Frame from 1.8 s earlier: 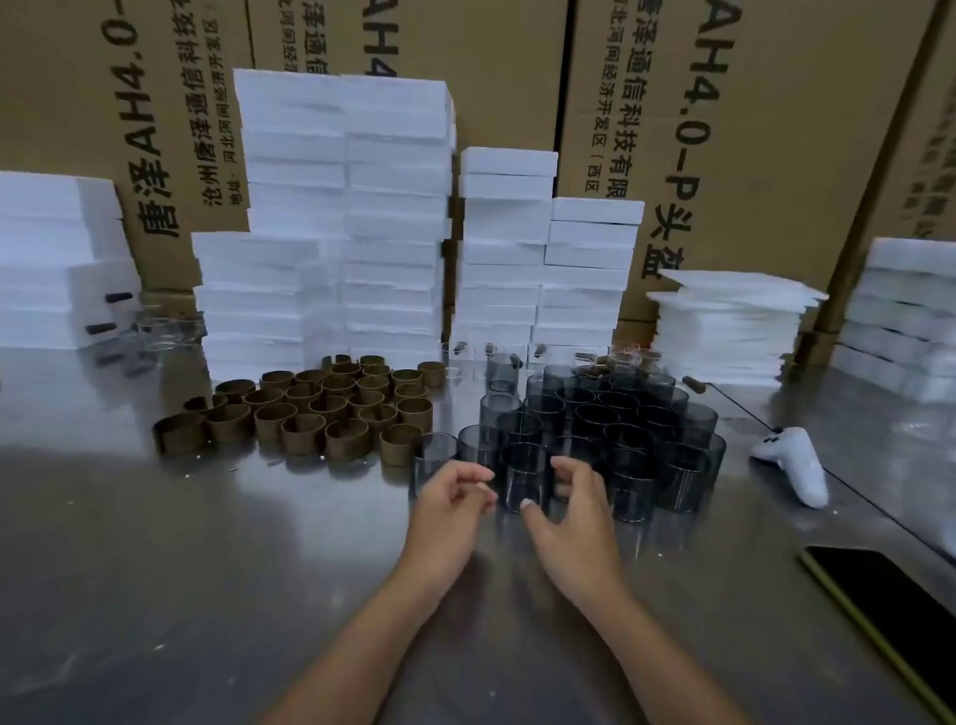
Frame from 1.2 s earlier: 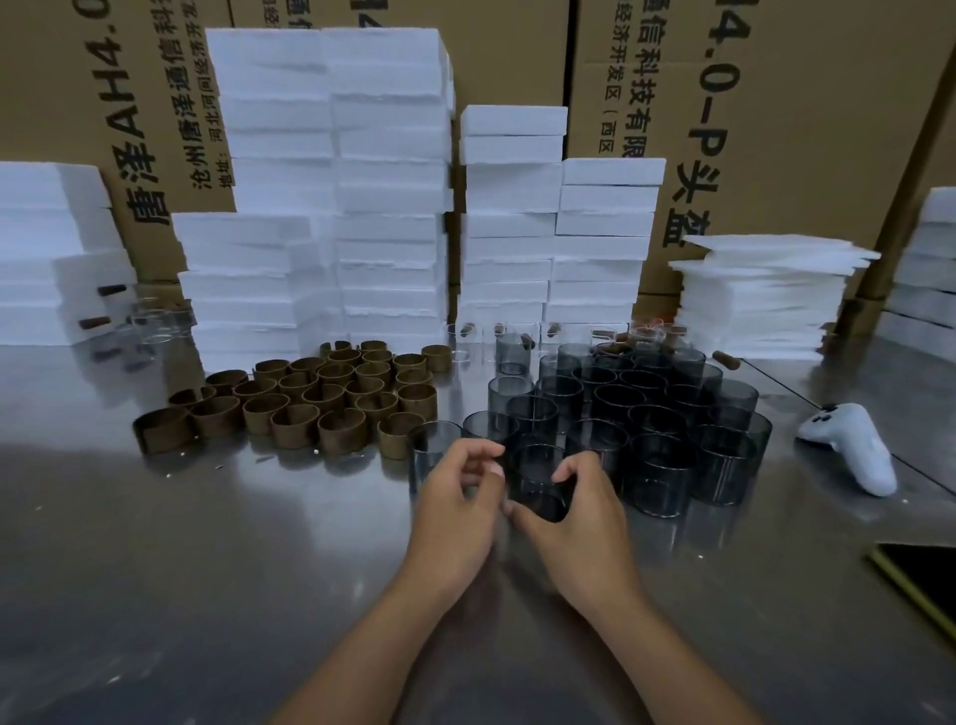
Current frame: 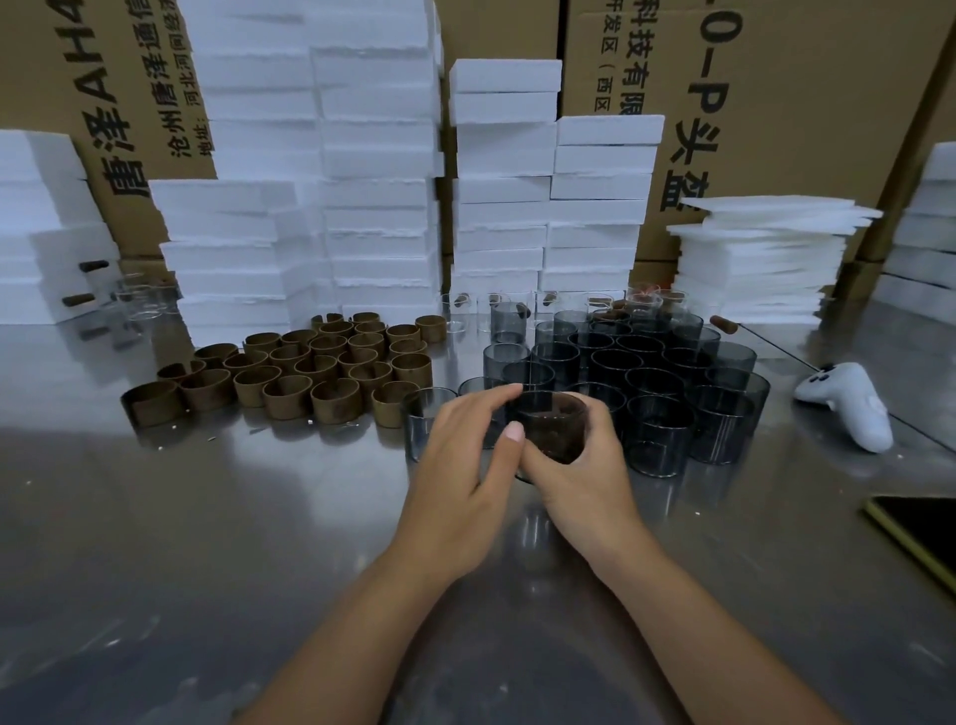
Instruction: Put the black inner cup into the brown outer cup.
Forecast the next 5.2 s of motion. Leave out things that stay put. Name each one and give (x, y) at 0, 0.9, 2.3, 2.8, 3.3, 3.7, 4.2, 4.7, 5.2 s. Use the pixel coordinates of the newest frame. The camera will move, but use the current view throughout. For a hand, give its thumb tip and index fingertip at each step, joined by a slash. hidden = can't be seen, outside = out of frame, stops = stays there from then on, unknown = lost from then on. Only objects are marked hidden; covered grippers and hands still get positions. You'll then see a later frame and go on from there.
smoky black glass cup: (547, 432) (544, 450) (555, 437) (558, 441) (519, 433) (496, 425) (517, 430) stops
left hand: (514, 423)/(532, 384) (556, 444)/(584, 412) (539, 426)/(579, 405) (531, 430)/(543, 392) (553, 457)/(530, 407) (533, 436)/(502, 386) (557, 454)/(527, 392) (558, 457)/(528, 395) (550, 462)/(526, 396)
right hand: (500, 433)/(540, 399) (498, 453)/(519, 416) (494, 450)/(518, 405) (512, 435)/(541, 402) (477, 478)/(515, 389) (537, 441)/(522, 421) (545, 409)/(514, 419) (546, 401)/(482, 434) (549, 415)/(518, 442)

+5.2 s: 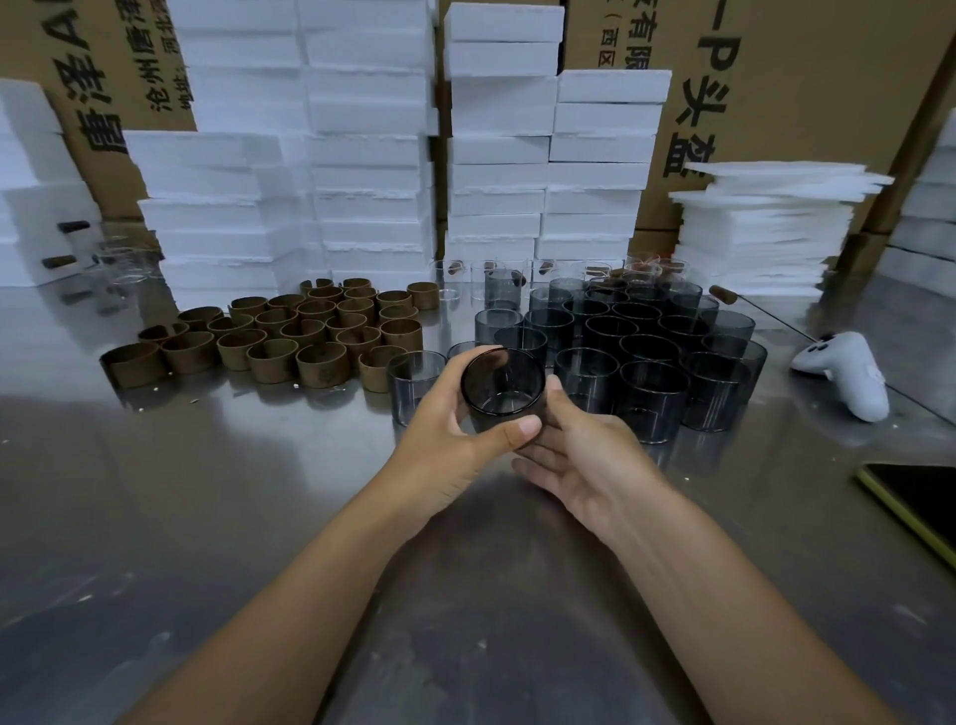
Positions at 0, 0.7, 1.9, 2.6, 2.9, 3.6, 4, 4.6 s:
smoky black glass cup: (503, 393) (504, 393) (488, 392) (499, 389) (495, 382) (508, 387) (508, 378) (513, 374)
left hand: (537, 424)/(515, 357) (524, 404)/(512, 354) (492, 358)/(520, 377) (508, 372)/(516, 371) (484, 362)/(521, 368) (501, 372)/(510, 373) (489, 361)/(520, 365) (489, 357)/(516, 357)
right hand: (539, 378)/(506, 405) (531, 361)/(471, 375) (502, 357)/(473, 364) (503, 363)/(482, 365) (519, 359)/(502, 348) (508, 359)/(489, 359) (525, 356)/(505, 341) (528, 347)/(493, 354)

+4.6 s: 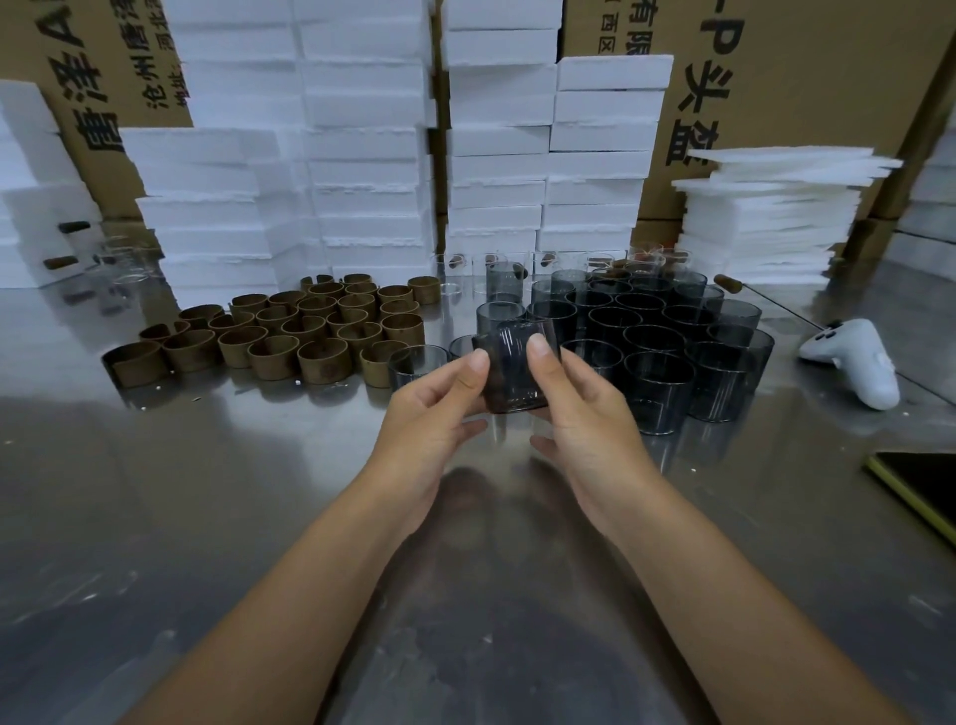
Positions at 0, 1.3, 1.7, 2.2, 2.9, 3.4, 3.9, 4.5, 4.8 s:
smoky black glass cup: (515, 366) (519, 363) (512, 369) (513, 360) (512, 376) (508, 368) (492, 355) (525, 342) (524, 343)
left hand: (491, 349)/(518, 349) (489, 364)/(510, 356) (509, 357)/(530, 367) (488, 350)/(522, 361) (506, 380)/(511, 362) (502, 342)/(494, 315) (491, 357)/(478, 335) (444, 324)/(460, 333) (357, 375)/(354, 333)
right hand: (530, 339)/(495, 347) (537, 337)/(519, 335) (516, 350)/(493, 359) (548, 328)/(499, 356) (512, 352)/(491, 365) (537, 343)/(502, 367) (519, 346)/(478, 384) (529, 343)/(499, 373) (531, 345)/(502, 379)

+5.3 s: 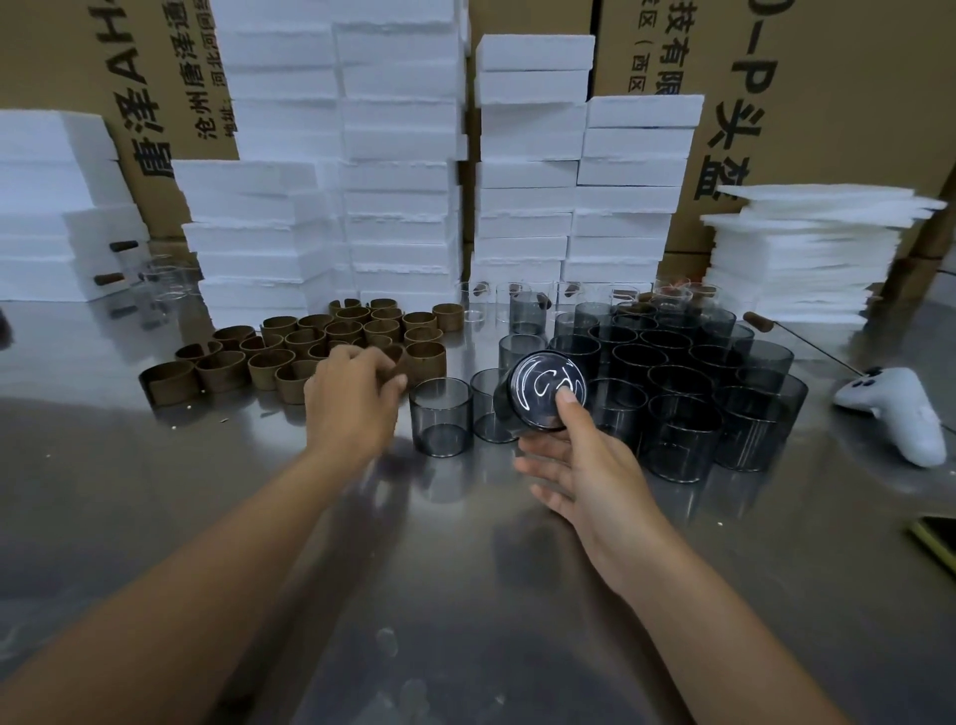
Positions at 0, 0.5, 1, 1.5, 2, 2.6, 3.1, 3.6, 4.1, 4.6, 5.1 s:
smoky black glass cup: (544, 390) (577, 384) (563, 394) (535, 427) (531, 431) (540, 430) (547, 420) (543, 415) (544, 398) (552, 401) (549, 422)
brown outer cup sleeve: (397, 386) (530, 373) (530, 380) (528, 403) (527, 404) (544, 400) (551, 398) (544, 399) (544, 399) (544, 412) (531, 412)
left hand: (398, 369)/(396, 371) (557, 365)/(539, 353) (548, 406)/(511, 322) (577, 433)/(523, 356) (571, 433)/(517, 357) (528, 404)/(525, 356) (531, 395)/(537, 359) (517, 389)/(530, 373) (533, 405)/(554, 394) (530, 424)/(548, 404) (561, 439)/(545, 391)
right hand: (551, 391)/(527, 426) (573, 382)/(574, 400) (565, 387)/(552, 406) (576, 384)/(532, 379) (555, 385)/(513, 383) (555, 392)/(536, 379) (589, 402)/(539, 370) (566, 379)/(546, 385) (592, 375)/(533, 382) (585, 382)/(550, 392) (588, 378)/(519, 396)

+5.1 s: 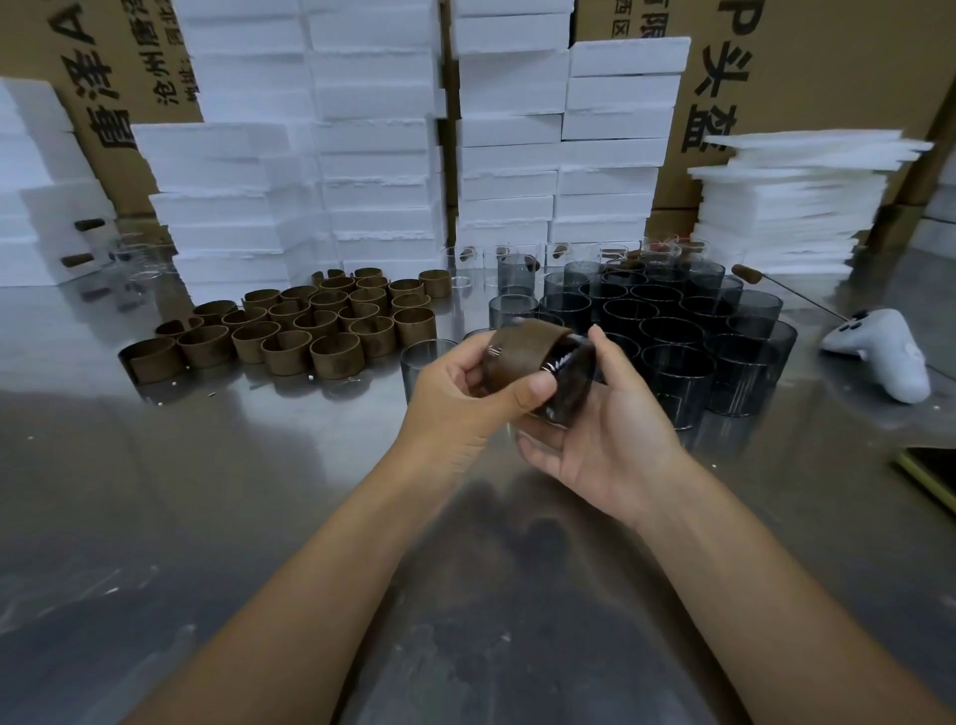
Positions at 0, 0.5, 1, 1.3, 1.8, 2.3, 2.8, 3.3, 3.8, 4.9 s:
smoky black glass cup: (544, 371) (530, 340) (411, 310) (349, 341) (305, 385) (316, 383) (321, 395) stops
brown outer cup sleeve: (526, 360) (532, 343) (413, 329) (349, 358) (308, 405) (318, 401) (322, 408) stops
smoky black glass cup: (621, 354) (621, 354) (621, 354) (621, 354) (595, 377) (573, 392) (547, 380) (560, 383) (561, 384) (539, 396)
left hand: (556, 387)/(538, 342) (502, 332)/(529, 339) (447, 303)/(394, 282) (391, 340)/(312, 319) (345, 380)/(267, 382) (347, 379)/(270, 385) (445, 327)/(424, 287) (542, 377)/(552, 337) (535, 375)/(543, 330) (546, 363)/(579, 354)
right hand: (581, 328)/(512, 351) (546, 354)/(555, 283) (555, 358)/(562, 309) (571, 390)/(604, 339) (584, 397)/(580, 357) (537, 399)/(581, 382) (504, 385)/(537, 356) (514, 373)/(539, 351) (514, 372)/(538, 353) (487, 414)/(511, 365)

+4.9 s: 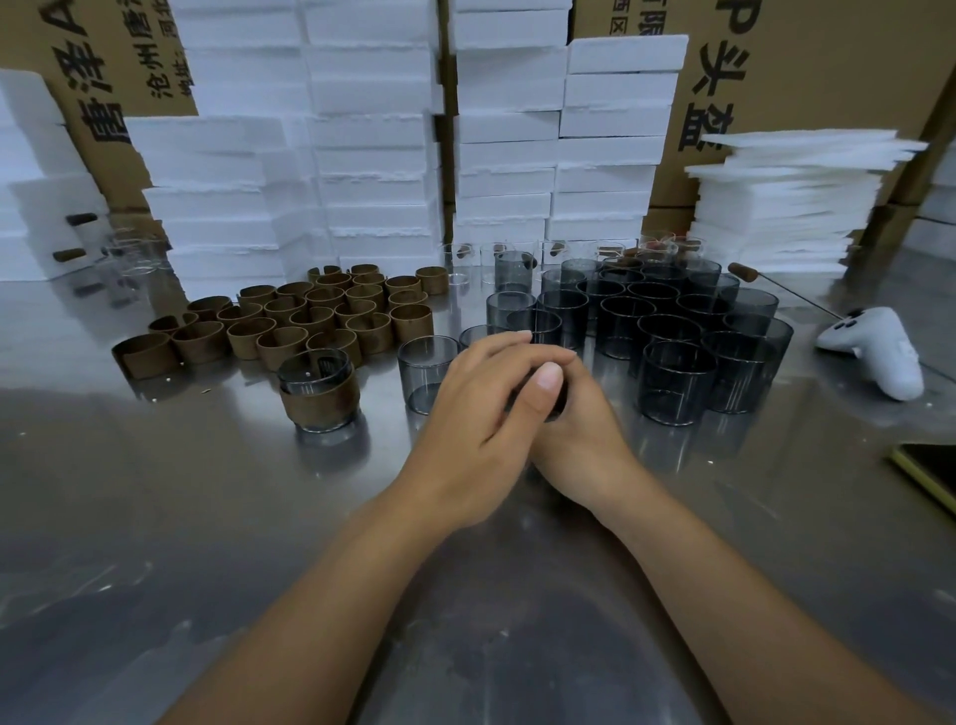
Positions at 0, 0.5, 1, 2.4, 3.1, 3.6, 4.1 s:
smoky black glass cup: (541, 389) (569, 383) (552, 376) (562, 380) (483, 343) (524, 357) (523, 355)
left hand: (545, 359)/(577, 350) (530, 355)/(557, 347) (508, 340)/(531, 320) (528, 353)/(538, 331) (517, 349)/(484, 299) (553, 388)/(516, 320) (551, 377)/(520, 319)
right hand: (484, 410)/(509, 361) (512, 374)/(556, 353) (498, 381)/(535, 341) (509, 376)/(544, 347) (501, 397)/(520, 338) (551, 354)/(530, 358) (554, 335)/(501, 342)

